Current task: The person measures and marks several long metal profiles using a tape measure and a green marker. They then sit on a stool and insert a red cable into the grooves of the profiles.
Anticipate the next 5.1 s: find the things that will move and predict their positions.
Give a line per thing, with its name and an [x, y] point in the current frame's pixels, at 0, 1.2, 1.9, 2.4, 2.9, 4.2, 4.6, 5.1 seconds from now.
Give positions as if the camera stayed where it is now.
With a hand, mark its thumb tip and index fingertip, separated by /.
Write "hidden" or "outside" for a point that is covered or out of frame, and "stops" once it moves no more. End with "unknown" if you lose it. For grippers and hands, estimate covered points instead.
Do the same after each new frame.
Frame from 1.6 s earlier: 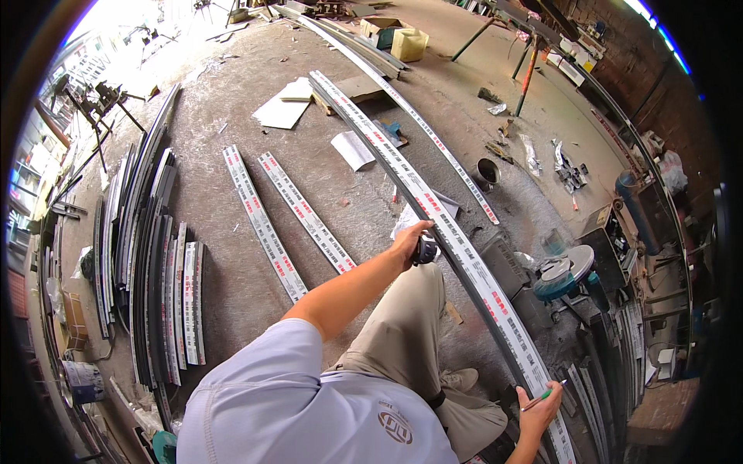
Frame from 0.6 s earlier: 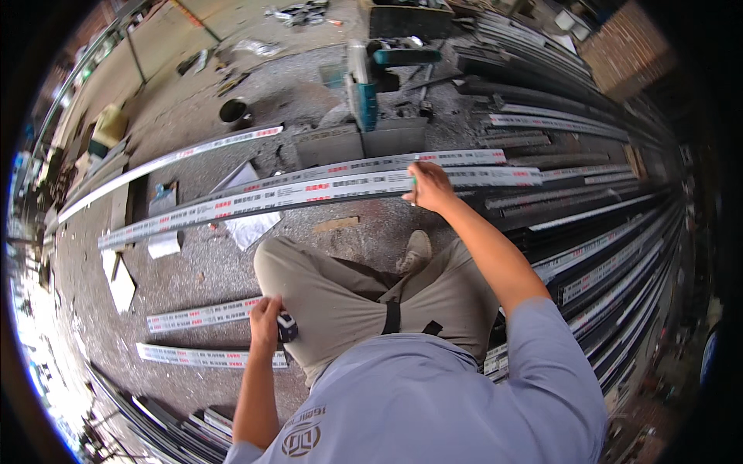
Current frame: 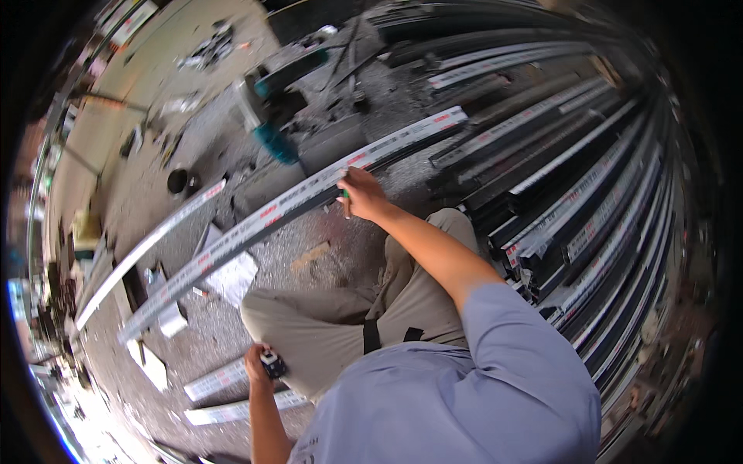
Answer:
long metal profile with printed film: [290, 202] [240, 238] stops
black tape measure: [273, 364] [250, 303] [248, 278] [242, 291] stops
green marker: [346, 200] [478, 266] [460, 271] [294, 346] [244, 301] [224, 283] stops
left hand: [257, 345]/[265, 348] [237, 305]/[245, 308] [250, 291]/[245, 290] [302, 343]/[312, 332] [238, 302]/[247, 298] [301, 357]/[272, 340] [291, 390]/[260, 369] [228, 397]/[197, 384]
right hand: [343, 198]/[344, 186] [468, 251]/[475, 240] [451, 260]/[452, 246] [318, 332]/[292, 317] [427, 276]/[421, 243] [490, 138]/[469, 137] [500, 191]/[471, 177] [367, 259]/[366, 255]

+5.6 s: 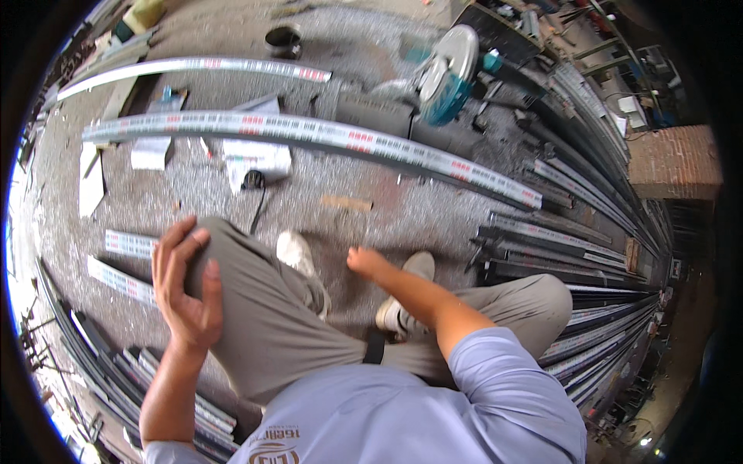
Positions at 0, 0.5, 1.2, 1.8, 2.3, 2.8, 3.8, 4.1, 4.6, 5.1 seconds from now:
left hand: [209, 264]/[200, 233] [221, 263]/[212, 237] [210, 296]/[211, 262] [229, 243]/[229, 228] [249, 301]/[236, 310] [377, 443]/[381, 431] [443, 454]/[439, 445] outside/[422, 458] outside outside
right hand: [355, 264]/[354, 262] [502, 64]/[509, 44] [509, 307]/[510, 282] [518, 264]/[504, 241] [498, 269]/[501, 251] [498, 186]/[498, 177] [307, 156]/[317, 145] [302, 286]/[314, 249] outside outside/[162, 455]

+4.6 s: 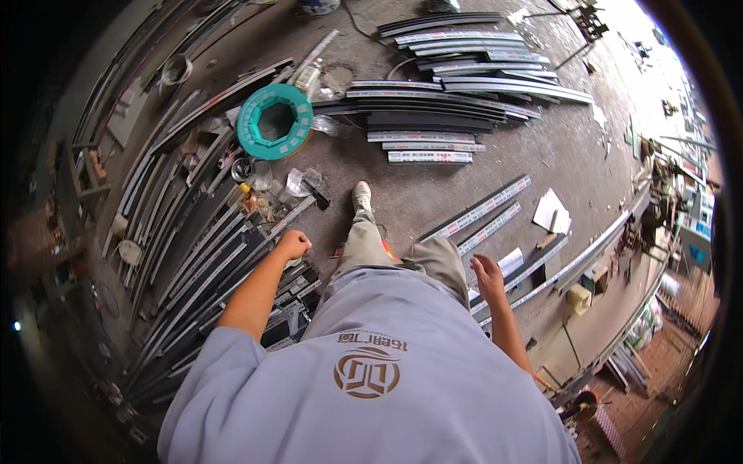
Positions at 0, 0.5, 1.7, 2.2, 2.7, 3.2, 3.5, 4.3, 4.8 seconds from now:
small stool with orange printed cover: [387, 249] [387, 249] [387, 249] [372, 267] [343, 262] [312, 256] [334, 265] [374, 230] [374, 230]
left hand: [310, 248]/[307, 249] [330, 224]/[321, 229] [450, 234]/[461, 235] [383, 175]/[391, 162] [402, 177]/[410, 166] [406, 176]/[412, 165] [401, 178]/[408, 167] [373, 162]/[377, 158] [344, 177]/[352, 165]
right hand: [473, 262]/[472, 258] [458, 265]/[457, 266] [372, 288]/[367, 292] [382, 265]/[381, 276] [348, 234]/[347, 236] [310, 219]/[315, 214] [327, 243]/[330, 240] [398, 256]/[401, 254] [437, 177]/[442, 181]

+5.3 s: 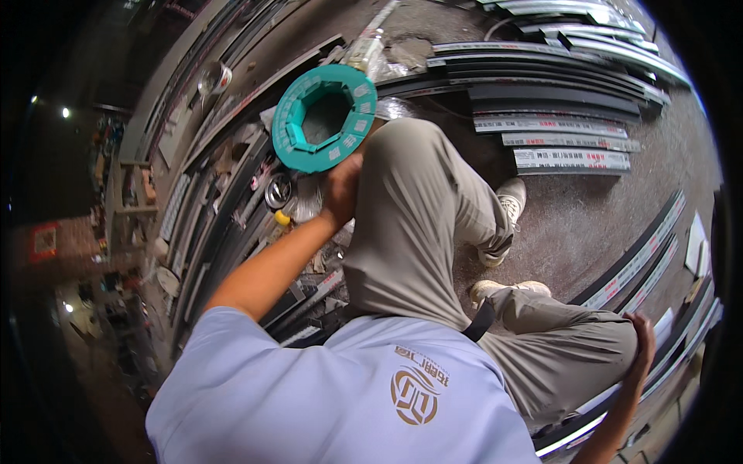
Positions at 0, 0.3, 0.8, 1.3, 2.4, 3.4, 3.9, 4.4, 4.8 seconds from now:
teal cardboard spool: [324, 118] [324, 118] [324, 118] [324, 118] [325, 118] [319, 130] [271, 110] [177, 120] [126, 102]
red and grey cable strip: hidden hidden hidden hidden hidden hidden hidden [285, 69] [257, 27]
left hand: [368, 176]/[374, 168] [383, 266]/[380, 257] [405, 244]/[405, 234] [421, 244]/[418, 235] [372, 153]/[350, 126] [352, 156]/[331, 138] [285, 154]/[284, 142] [198, 158]/[186, 144] [145, 159]/[128, 147]
right hand: [644, 322]/[633, 315] [625, 370]/[640, 358] [598, 400]/[623, 390] [551, 408]/[573, 398] [545, 414]/[558, 411] [561, 391]/[562, 386] [599, 338]/[595, 334] [598, 306]/[617, 306] [557, 258]/[577, 230]

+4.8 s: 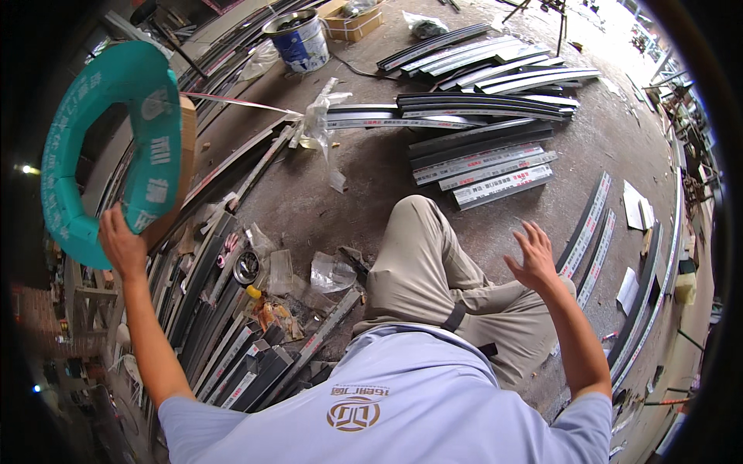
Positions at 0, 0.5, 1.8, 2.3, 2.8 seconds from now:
teal cardboard spool: [114, 157] [137, 116] [416, 135] [489, 213] [511, 266]
red and grey cable strip: [241, 102] [274, 99] [301, 188] [361, 185] [391, 184]
left hand: [132, 219]/[118, 202] [154, 219]/[124, 194] [458, 215]/[469, 200] [365, 185]/[378, 196] [326, 160]/[330, 161]
right hand: [509, 260]/[518, 233] [435, 192]/[442, 153] [397, 88]/[403, 90] [627, 252]/[570, 227] [603, 389]/[582, 311]

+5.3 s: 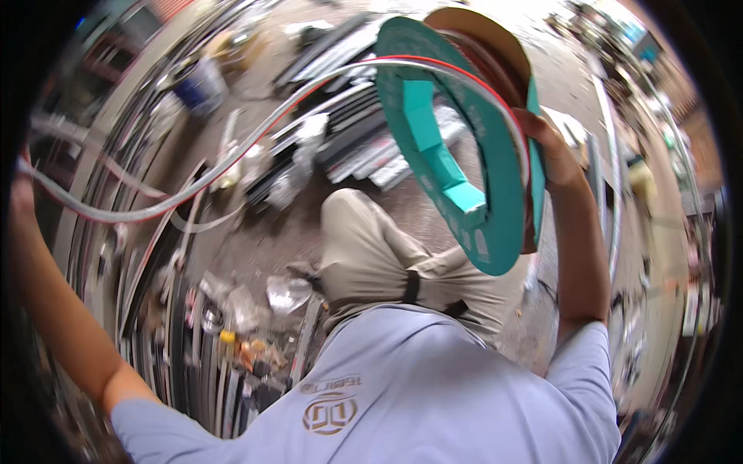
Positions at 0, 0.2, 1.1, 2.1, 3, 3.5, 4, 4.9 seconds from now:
teal cardboard spool: [459, 139] [569, 170] [546, 409] [547, 392] stops
red and grey cable strip: hidden [328, 123] [400, 215] [459, 238] [342, 238] [277, 240] [257, 198] [568, 310]
right hand: [508, 107]/[477, 114] [606, 175]/[594, 165] [551, 396]/[559, 400] [508, 300]/[517, 292] [458, 288]/[464, 294] [457, 279]/[469, 287] [455, 263]/[463, 270] [571, 371]/[576, 361]

